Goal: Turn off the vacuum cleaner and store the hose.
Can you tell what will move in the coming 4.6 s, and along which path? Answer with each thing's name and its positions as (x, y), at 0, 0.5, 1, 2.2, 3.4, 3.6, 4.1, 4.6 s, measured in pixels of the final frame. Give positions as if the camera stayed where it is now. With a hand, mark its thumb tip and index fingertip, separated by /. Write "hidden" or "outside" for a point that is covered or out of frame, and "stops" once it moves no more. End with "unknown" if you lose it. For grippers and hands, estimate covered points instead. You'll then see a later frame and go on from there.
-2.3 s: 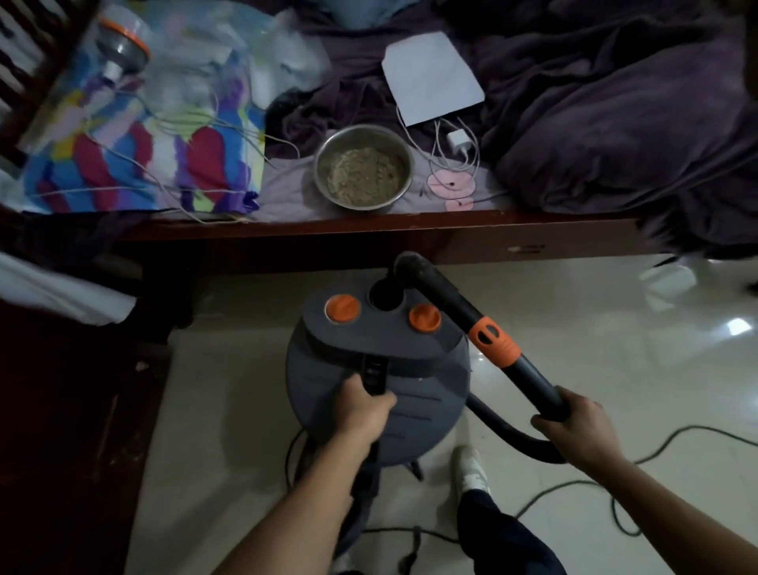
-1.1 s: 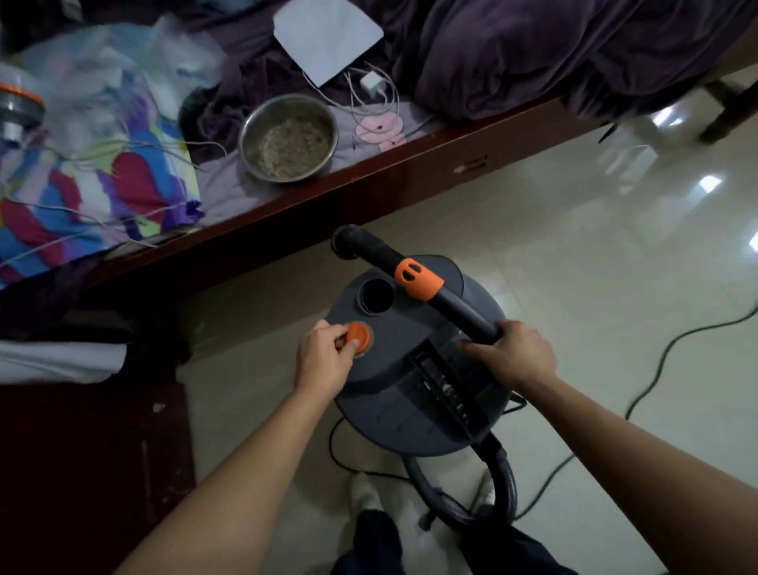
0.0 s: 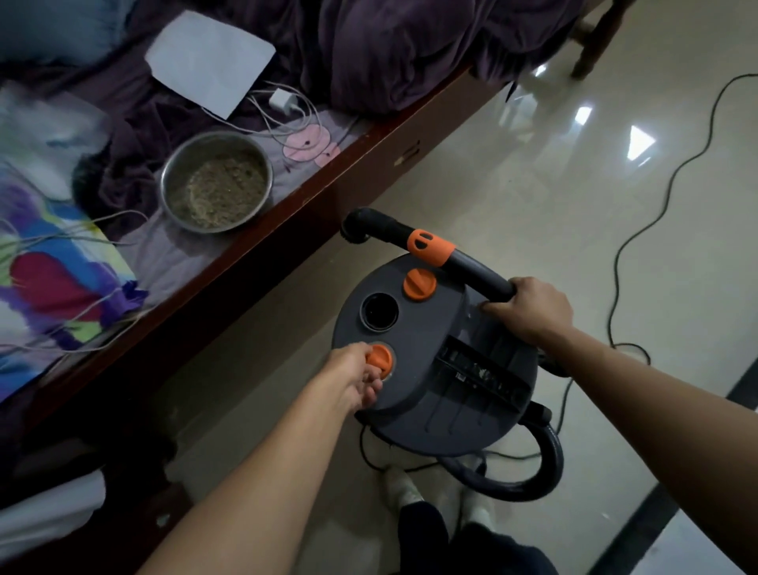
gray canister vacuum cleaner: (436, 356) (436, 356) (436, 356) (432, 359) (608, 366) (589, 327) (552, 284) (549, 282)
black vacuum hose with orange-trimmed handle: (480, 276) (508, 282) (513, 291) (371, 213) (283, 350) (283, 382) (327, 370) (339, 308)
left hand: (369, 351)/(376, 368) (417, 263)/(394, 281) (417, 274)/(437, 289) (336, 252)/(323, 231) (244, 397)/(235, 379) (240, 403)/(237, 384) (303, 364)/(317, 356) (359, 308)/(363, 307)
right hand: (480, 304)/(500, 297) (502, 307)/(521, 310) (507, 315)/(530, 321) (438, 364)/(451, 349) (646, 374)/(652, 376) (624, 335)/(630, 332) (557, 292)/(588, 265) (575, 292)/(587, 284)

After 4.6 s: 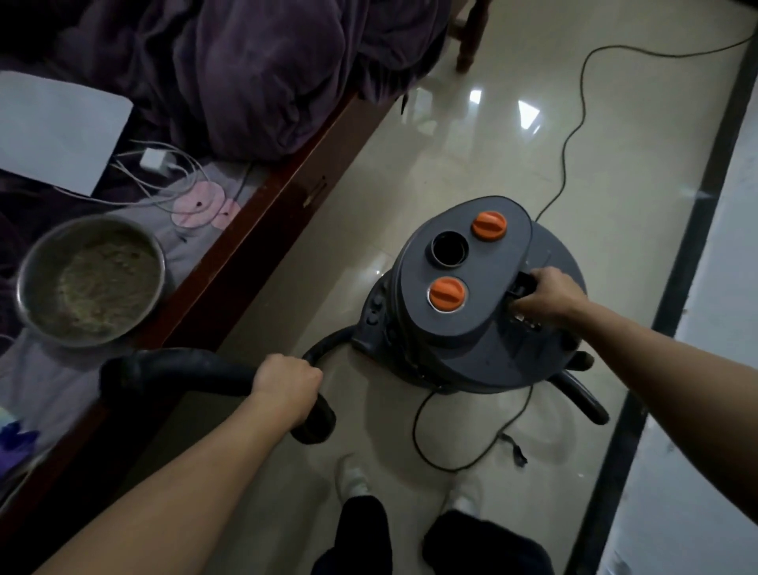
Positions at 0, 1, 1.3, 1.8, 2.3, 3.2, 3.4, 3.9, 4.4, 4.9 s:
gray canister vacuum cleaner: (483, 299) (463, 238) (453, 226) (442, 220) stops
black vacuum hose with orange-trimmed handle: (278, 391) (318, 451) (336, 448) (353, 321) (566, 208) (515, 180) (530, 144) (628, 212) (508, 339) (470, 332)
left hand: (301, 385)/(305, 379) (349, 425)/(342, 408) (341, 421)/(343, 415) (347, 297)/(382, 284) (380, 408)/(370, 309) (506, 8)/outside outside (493, 90)/(504, 52) (460, 205)/(462, 174) (451, 216)/(460, 175)
right hand: (509, 311)/(517, 302) (476, 229)/(483, 231) (460, 224)/(467, 217) (404, 444)/(390, 388) (555, 238)/(524, 233) (584, 234)/(605, 167) (585, 193)/(602, 164) (650, 164)/(683, 168) (551, 287)/(536, 307) (519, 302)/(484, 328)

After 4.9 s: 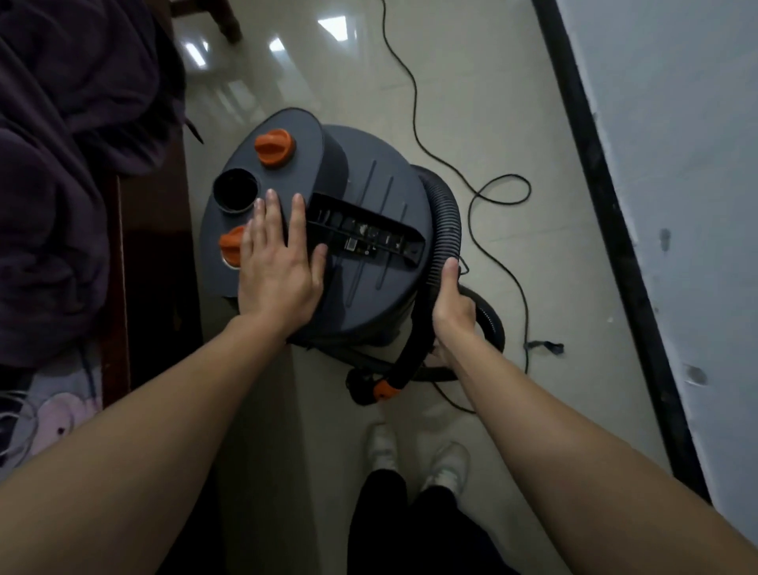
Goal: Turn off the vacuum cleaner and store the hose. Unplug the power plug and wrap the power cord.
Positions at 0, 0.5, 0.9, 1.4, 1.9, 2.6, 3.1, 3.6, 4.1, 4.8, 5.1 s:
black vacuum hose with orange-trimmed handle: (436, 290) (439, 265) (474, 200) stops
black power cord with plug: (476, 196) (476, 196) (476, 196) (476, 196) (476, 196) (476, 196) (476, 196) (476, 196) (476, 196) outside outside
left hand: (319, 243)/(291, 192) (324, 248)/(293, 189) (361, 227)/(344, 218) (700, 26)/(644, 33) outside outside outside outside outside outside outside
right hand: (454, 262)/(443, 301) (440, 264)/(441, 298) (584, 244)/(598, 249) outside outside outside outside outside outside outside outside

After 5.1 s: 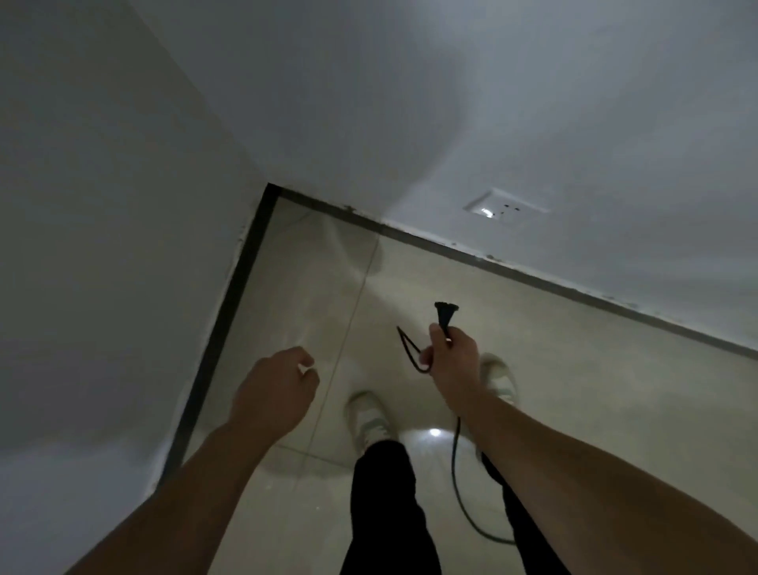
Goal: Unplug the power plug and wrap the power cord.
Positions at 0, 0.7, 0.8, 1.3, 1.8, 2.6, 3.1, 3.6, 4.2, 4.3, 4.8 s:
black power cord with plug: (432, 362) (499, 416) (516, 408) outside outside outside outside outside outside outside outside
left hand: (313, 369)/(311, 364) outside/(726, 484) outside unknown
right hand: (433, 325)/(425, 345) outside outside unknown

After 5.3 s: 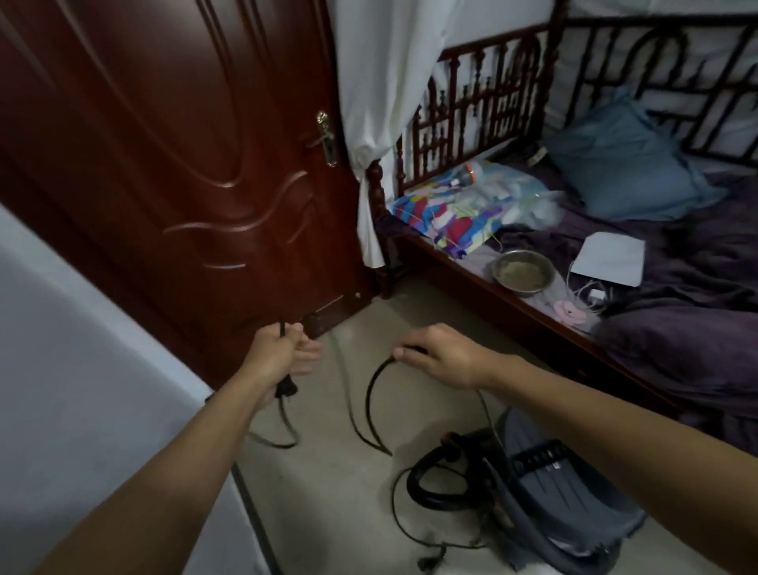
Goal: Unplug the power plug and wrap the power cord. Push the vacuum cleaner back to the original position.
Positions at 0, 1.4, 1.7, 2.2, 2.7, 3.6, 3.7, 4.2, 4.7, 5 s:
gray canister vacuum cleaner: (557, 492) (557, 492) (557, 492) (557, 492) (557, 492) (557, 492) (557, 492) (557, 492) (548, 475) (539, 526)
black vacuum hose with orange-trimmed handle: (450, 474) (450, 474) (450, 474) (450, 474) (450, 474) (450, 474) (450, 474) (450, 474) (450, 474) outside
black power cord with plug: (343, 397) (369, 246) (416, 294) (481, 313) (538, 346) (550, 413) (570, 430) (569, 457) (604, 501) (610, 549)
left hand: (298, 326)/(308, 342) (420, 250)/(408, 253) (456, 271)/(434, 272) (520, 269)/(503, 277) (585, 351)/(569, 363) (586, 377)/(586, 376) (601, 388)/(595, 387) (621, 415)/(611, 416) (609, 417)/(622, 428) (566, 448)/(583, 446)
right hand: (393, 353)/(398, 363) (415, 259)/(422, 261) (515, 405)/(513, 411) (612, 557)/(565, 557) (576, 378)/(576, 383) (565, 465)/(558, 463) (599, 477)/(587, 475) (657, 520)/(650, 525) (554, 428)/(573, 464) (539, 513)/(575, 533)

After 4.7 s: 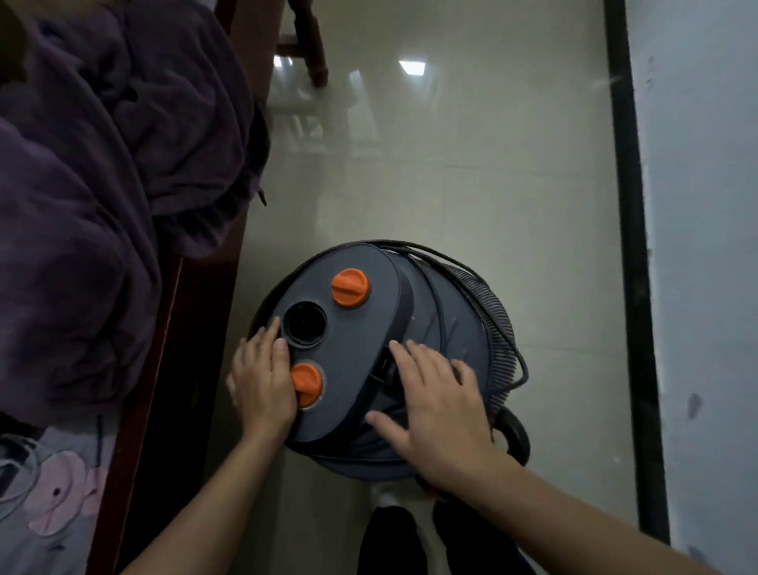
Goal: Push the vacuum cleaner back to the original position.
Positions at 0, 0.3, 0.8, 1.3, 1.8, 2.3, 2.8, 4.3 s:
gray canister vacuum cleaner: (379, 356) (436, 336) (509, 246) (505, 185) (522, 80) outside outside outside
black vacuum hose with orange-trimmed handle: (503, 356) (600, 350) (688, 201) (653, 71) outside outside outside outside
black power cord with plug: (426, 296) (488, 267) (569, 162) (550, 80) outside outside outside outside
left hand: (278, 342)/(273, 316) (371, 370)/(342, 348) (451, 266)/(445, 276) (479, 118)/(437, 122) outside/(478, 2) outside outside outside
right hand: (374, 412)/(396, 353) (493, 357)/(476, 308) (599, 228)/(628, 218) (587, 136)/(605, 127) outside outside outside outside

